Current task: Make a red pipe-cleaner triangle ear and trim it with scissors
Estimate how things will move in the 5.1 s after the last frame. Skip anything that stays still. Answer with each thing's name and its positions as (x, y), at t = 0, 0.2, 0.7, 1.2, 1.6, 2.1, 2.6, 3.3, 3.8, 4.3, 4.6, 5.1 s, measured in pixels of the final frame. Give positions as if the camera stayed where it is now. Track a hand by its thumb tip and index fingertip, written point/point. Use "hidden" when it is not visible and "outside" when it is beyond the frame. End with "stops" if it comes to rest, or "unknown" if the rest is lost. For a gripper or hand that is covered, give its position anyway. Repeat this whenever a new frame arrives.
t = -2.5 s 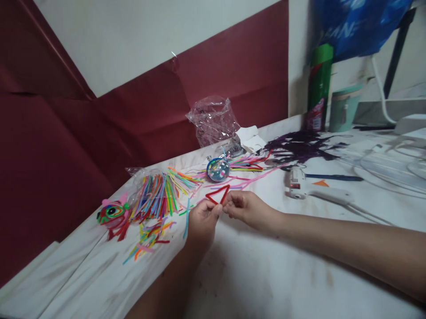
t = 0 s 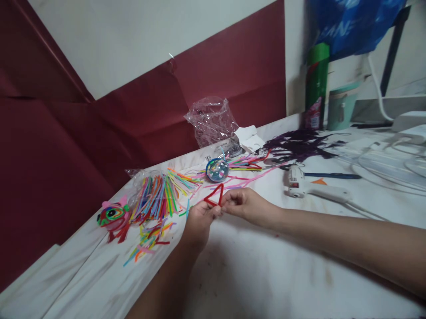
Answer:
red pipe cleaner: (216, 197) (216, 198) (218, 197) (217, 197) (215, 197) (222, 207) (219, 199) stops
left hand: (219, 208)/(219, 211) (219, 210)/(221, 210) (219, 206)/(220, 213) (217, 206)/(218, 211) (215, 207)/(215, 212) (215, 214)/(221, 218) (220, 208)/(216, 214) (215, 205)/(215, 212) (213, 204)/(210, 206) (219, 209)/(218, 211) (215, 204)/(216, 208) (211, 202)/(213, 208)
right hand: (220, 211)/(222, 210) (220, 211)/(224, 210) (221, 209)/(225, 209) (221, 211)/(224, 209) (224, 204)/(225, 206) (225, 212)/(220, 216) (222, 207)/(227, 216) stops

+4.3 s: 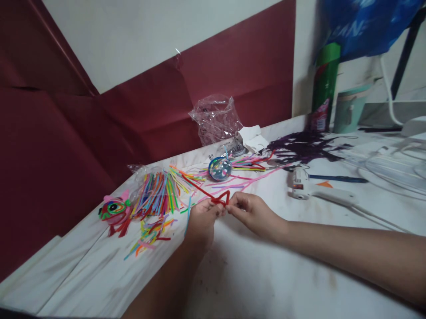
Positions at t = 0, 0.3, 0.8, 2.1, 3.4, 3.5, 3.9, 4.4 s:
red pipe cleaner: (222, 198) (223, 197) (223, 196) (231, 210) (233, 212) (232, 212) (231, 213) (227, 212)
left hand: (222, 206)/(222, 209) (219, 202)/(219, 205) (215, 199)/(216, 205) (226, 209)/(226, 217) (226, 210)/(229, 217) (226, 210)/(229, 218) (226, 213)/(228, 221) (220, 206)/(221, 215)
right hand: (227, 208)/(231, 213) (227, 207)/(233, 211) (224, 208)/(231, 212) (228, 203)/(227, 204) (225, 207)/(229, 207) (226, 207)/(229, 208) (228, 207)/(232, 211) (230, 215)/(226, 217)

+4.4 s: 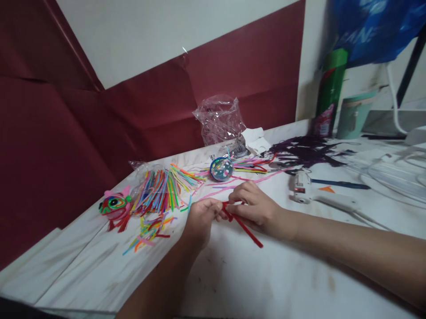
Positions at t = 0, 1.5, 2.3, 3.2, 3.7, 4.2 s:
red pipe cleaner: (229, 211) (227, 200) (224, 210) (224, 197) (224, 197) (218, 195)
left hand: (222, 205)/(223, 214) (218, 201)/(221, 210) (219, 198)/(221, 205) (221, 201)/(218, 211) (223, 202)/(219, 209) (223, 201)/(225, 203)
right hand: (232, 214)/(228, 216) (228, 210)/(232, 215) (232, 219)/(238, 221) (226, 209)/(232, 214) (227, 209)/(231, 212) (227, 210)/(228, 211)

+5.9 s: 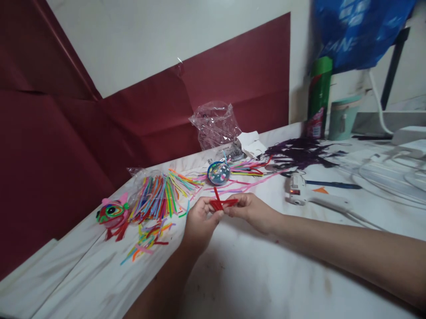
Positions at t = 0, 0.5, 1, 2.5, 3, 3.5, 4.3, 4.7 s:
red pipe cleaner: (221, 204) (221, 209) (223, 212) (228, 207) (228, 208) (228, 210) (222, 205) (222, 205)
left hand: (222, 213)/(219, 207) (221, 217)/(219, 198) (223, 219)/(221, 200) (223, 208)/(225, 214) (225, 211)/(223, 215) (225, 212)/(225, 215) (223, 208)/(221, 212) (223, 208)/(220, 213)
right hand: (223, 212)/(224, 212) (224, 207)/(226, 211) (225, 209)/(229, 216) (224, 199)/(231, 205) (225, 200)/(231, 205) (225, 206)/(231, 210) (222, 208)/(226, 212) (223, 208)/(225, 212)

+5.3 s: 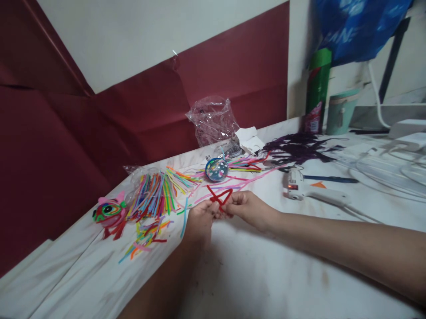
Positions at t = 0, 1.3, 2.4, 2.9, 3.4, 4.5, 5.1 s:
red pipe cleaner: (222, 201) (220, 200) (222, 210) (220, 209) (220, 207) (222, 204) (214, 199)
left hand: (220, 203)/(219, 211) (216, 202)/(217, 205) (223, 213)/(223, 222) (221, 211)/(221, 216) (212, 203)/(213, 211) (216, 204)/(215, 212) (213, 203)/(214, 208)

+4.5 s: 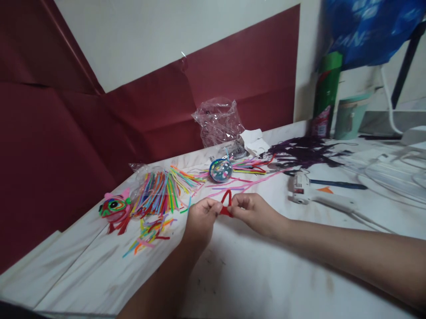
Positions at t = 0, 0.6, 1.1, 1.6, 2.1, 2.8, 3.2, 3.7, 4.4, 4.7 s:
red pipe cleaner: (226, 204) (219, 199) (220, 200) (218, 203) (217, 200) (216, 198) (220, 200) (219, 200) (226, 203) (223, 201)
left hand: (220, 204)/(219, 211) (218, 203)/(218, 208) (220, 206)/(219, 209) (222, 209)/(223, 209) (220, 207)/(221, 207) (219, 203)/(219, 203) (224, 207)/(223, 208) (223, 207)/(224, 209) (229, 209)/(226, 213) (225, 207)/(224, 210)
right hand: (229, 210)/(234, 214) (228, 204)/(230, 211) (225, 205)/(227, 209) (226, 206)/(228, 209) (228, 202)/(229, 207) (228, 203)/(224, 204) (228, 208)/(232, 214) (227, 207)/(232, 213) (226, 201)/(230, 208) (227, 198)/(231, 206)

